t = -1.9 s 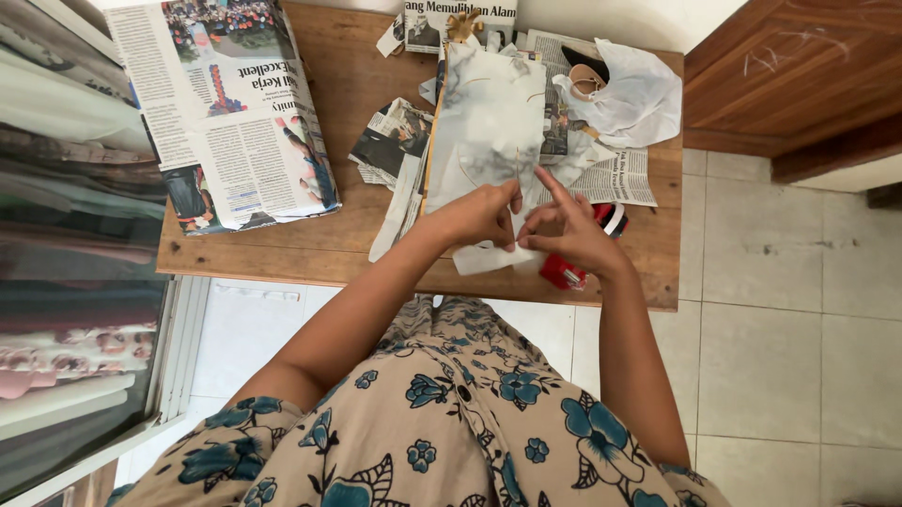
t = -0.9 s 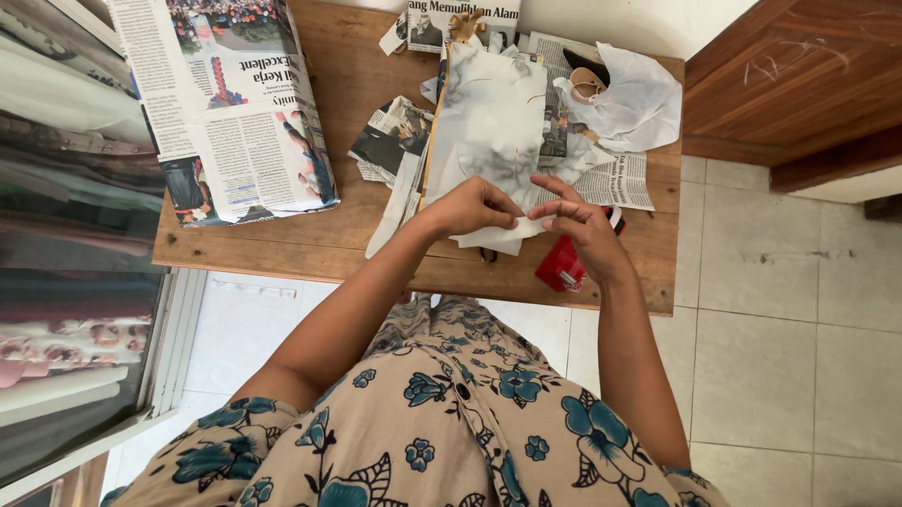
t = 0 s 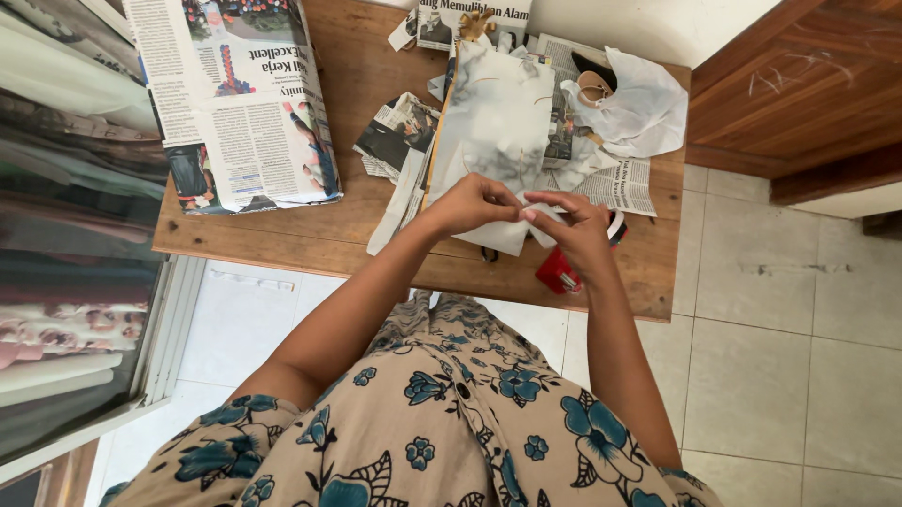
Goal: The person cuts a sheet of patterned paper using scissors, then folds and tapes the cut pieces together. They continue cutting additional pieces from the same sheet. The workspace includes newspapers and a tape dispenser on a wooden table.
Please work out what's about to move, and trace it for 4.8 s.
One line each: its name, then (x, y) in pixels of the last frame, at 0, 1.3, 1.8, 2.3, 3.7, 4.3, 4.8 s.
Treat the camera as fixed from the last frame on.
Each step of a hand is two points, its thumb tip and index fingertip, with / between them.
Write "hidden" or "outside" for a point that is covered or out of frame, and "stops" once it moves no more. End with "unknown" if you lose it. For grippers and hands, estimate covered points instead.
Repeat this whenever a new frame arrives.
white paper strip folded into loops: (524, 217) (495, 186) (472, 160) (498, 205) (480, 228) (470, 224) (472, 226)
white paper strip folded into loops: (403, 194) (403, 194) (403, 194) (403, 194) (463, 208) (469, 219) (463, 216)
left hand: (521, 216)/(518, 214) (487, 186)/(488, 177) (463, 168)/(460, 164) (436, 227)/(422, 200) (482, 216)/(482, 219) (474, 218)/(474, 216) (472, 225)/(469, 222)
right hand: (528, 216)/(529, 197) (496, 191)/(495, 189) (481, 170)/(485, 166) (501, 200)/(499, 190) (481, 220)/(496, 202) (491, 218)/(499, 201) (482, 224)/(503, 188)

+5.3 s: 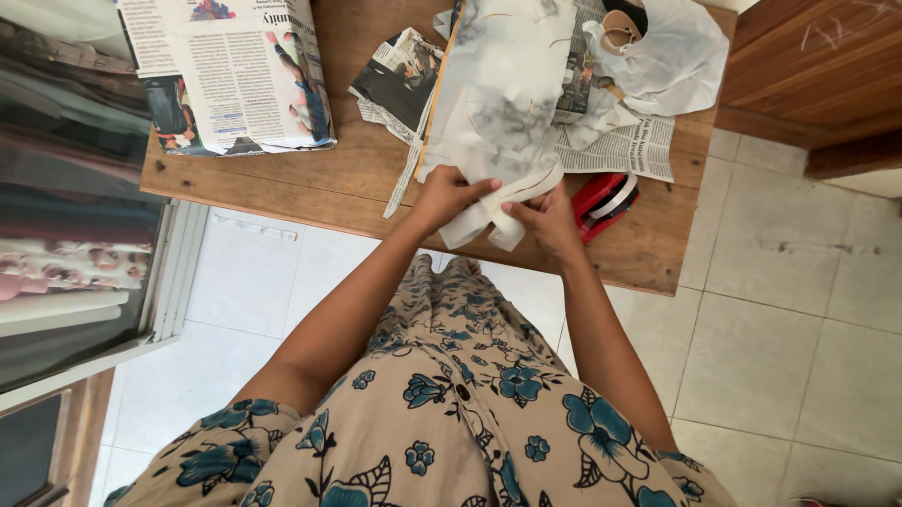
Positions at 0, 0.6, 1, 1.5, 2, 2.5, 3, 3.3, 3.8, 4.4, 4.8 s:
white paper strip folded into loops: (496, 201) (492, 207) (502, 203) (512, 201) (517, 196) (514, 200) (520, 203) (523, 203) (528, 198) stops
white paper strip folded into loops: (490, 200) (515, 209) (530, 208) (559, 188) (580, 178) (576, 182) (586, 184) (588, 184) (582, 176) (585, 174) (569, 170)
left hand: (494, 188)/(483, 193) (501, 194)/(493, 193) (504, 204)/(503, 193) (518, 194)/(519, 182) (522, 187)/(522, 173) (522, 189)/(520, 174) (530, 194)/(529, 178) (533, 194)/(532, 181) (533, 186)/(527, 185) (535, 184)/(529, 185) (529, 180)/(528, 183)
right hand: (506, 205)/(529, 165) (512, 205)/(550, 159) (520, 209)/(556, 156) (587, 200)/(608, 182) (606, 229)/(599, 231) (601, 233)/(595, 237) (593, 249)/(592, 255) (578, 253)/(578, 256) (576, 214)/(562, 209) (561, 194)/(550, 192) (544, 197)/(541, 190)

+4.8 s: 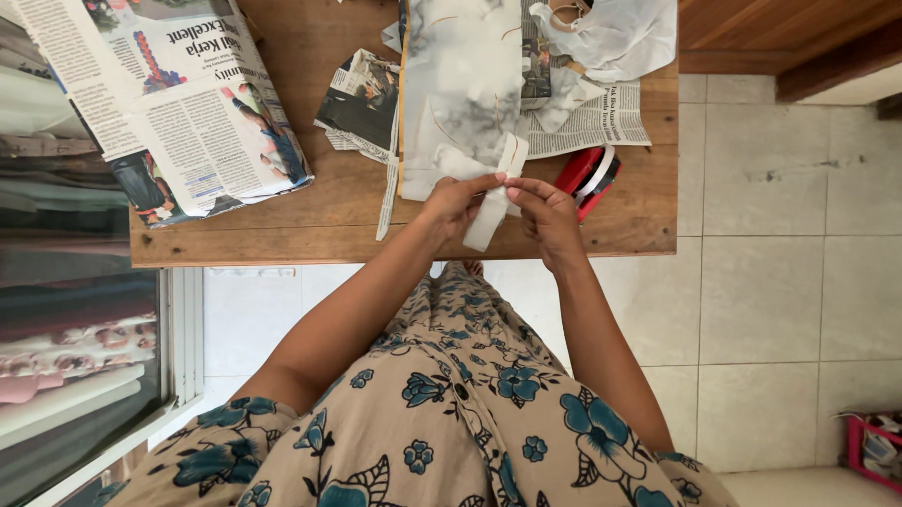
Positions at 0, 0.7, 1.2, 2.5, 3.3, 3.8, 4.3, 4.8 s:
white paper strip folded into loops: (499, 190) (497, 189) (496, 189) (476, 207) (406, 159) (430, 168) (370, 94) (261, 96)
white paper strip folded into loops: (479, 177) (467, 175) (466, 173) (461, 204) (403, 158) (427, 167) (364, 96) (251, 102)
left hand: (498, 177)/(499, 180) (497, 176)/(499, 179) (494, 179)/(493, 180) (474, 208)/(466, 195) (406, 168)/(397, 169) (434, 178)/(428, 181) (367, 117)/(359, 105) (277, 117)/(254, 113)
right hand: (513, 192)/(509, 185) (505, 192)/(507, 182) (500, 194)/(507, 176) (481, 194)/(480, 194) (497, 199)/(499, 192) (480, 198)/(492, 178) (413, 143)/(423, 96) (329, 152)/(312, 94)

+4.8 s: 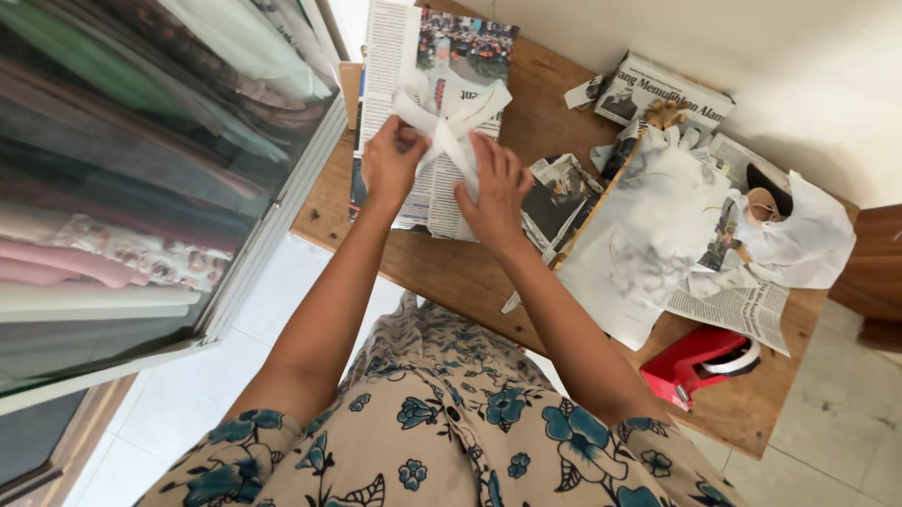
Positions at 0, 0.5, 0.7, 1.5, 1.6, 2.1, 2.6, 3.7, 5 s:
white paper strip folded into loops: (451, 134) (446, 125) (445, 111) (443, 100) (445, 99) (447, 106) (437, 176) stops
white paper strip folded into loops: (443, 135) (427, 122) (423, 114) (431, 114) (431, 114) (438, 124) (439, 177) stops
marble-patterned paper sheet: (645, 239) (645, 239) (645, 239) (645, 239) (645, 239) (645, 239) (659, 240) (741, 234) (604, 245)
left hand: (429, 144)/(412, 132) (457, 166)/(450, 140) (452, 156)/(446, 131) (456, 147)/(446, 119) (458, 148)/(446, 120) (473, 145)/(462, 112) (562, 262)/(568, 247) (649, 186)/(647, 182) (513, 276)/(518, 244)
right hand: (457, 191)/(472, 142) (462, 171)/(464, 135) (465, 175)/(478, 135) (467, 200)/(476, 152) (466, 201)/(475, 152) (484, 210)/(508, 166) (611, 329)/(626, 326) (627, 301)/(622, 304) (644, 288)/(664, 284)

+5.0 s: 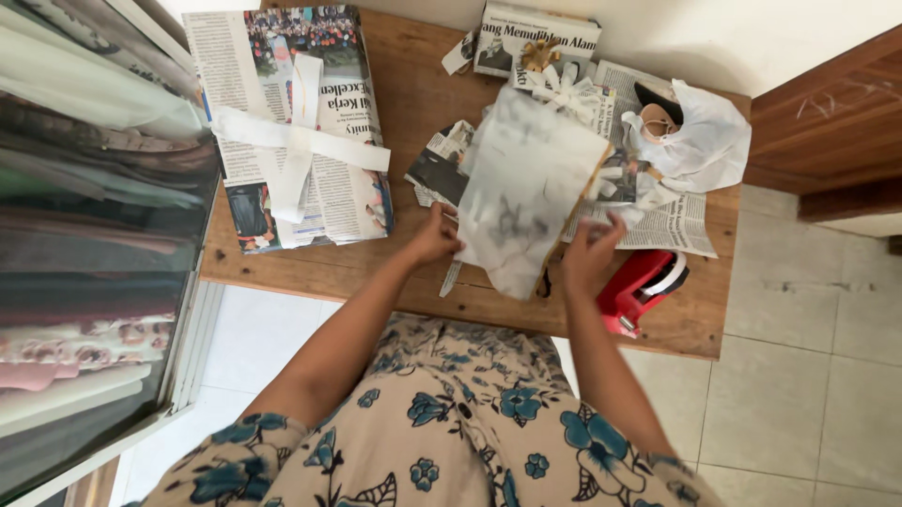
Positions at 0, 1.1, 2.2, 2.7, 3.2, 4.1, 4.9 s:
marble-patterned paper sheet: (524, 190) (561, 165) (570, 165) (552, 178) stops
black-handled scissors: (544, 282) (565, 283) (566, 278) (553, 263) (555, 258) stops
left hand: (461, 247)/(457, 215) (532, 189)/(539, 151) (539, 172)/(550, 112) (533, 202)/(547, 136) (534, 207)/(547, 143) (537, 210)/(552, 142) (543, 222)/(561, 150)
right hand: (582, 222)/(600, 213) (551, 280)/(593, 282) (569, 273)/(552, 275) (546, 260)/(536, 268) (547, 254)/(542, 269) stops

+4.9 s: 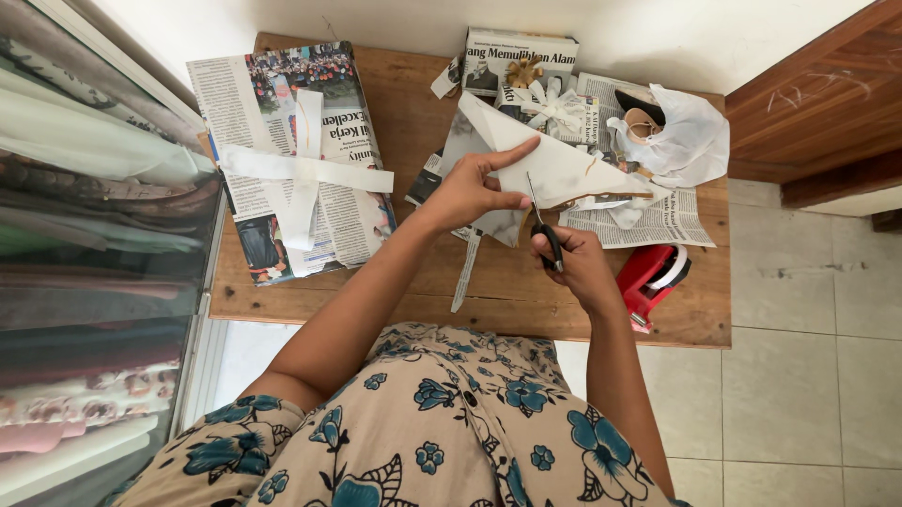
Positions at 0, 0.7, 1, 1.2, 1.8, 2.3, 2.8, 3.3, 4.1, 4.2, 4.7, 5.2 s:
marble-patterned paper sheet: (533, 166) (519, 169) (517, 171) (532, 174) (527, 174) (528, 168) (512, 153) (516, 148) (541, 160) (542, 161) (545, 169) (551, 174)
black-handled scissors: (541, 227) (546, 233) (546, 233) (547, 233) (546, 237) (548, 229) (531, 216) (523, 222) (523, 234) stops
left hand: (527, 207)/(537, 139) (528, 192)/(536, 150) (519, 193)/(530, 167) (517, 206)/(533, 154) (520, 218)/(540, 151) (516, 216)/(538, 148) (498, 210)/(518, 141) (492, 183)/(504, 142) (492, 206)/(491, 98) (494, 207)/(492, 98) (500, 212)/(501, 106) (502, 218)/(508, 113)
right hand: (536, 235)/(535, 254) (538, 238)/(541, 257) (543, 243)/(545, 263) (543, 244)/(544, 263) (541, 243)/(541, 260) (540, 229)/(536, 251) (527, 223)/(527, 246) (521, 231)/(523, 251) (515, 243)/(520, 253) stops

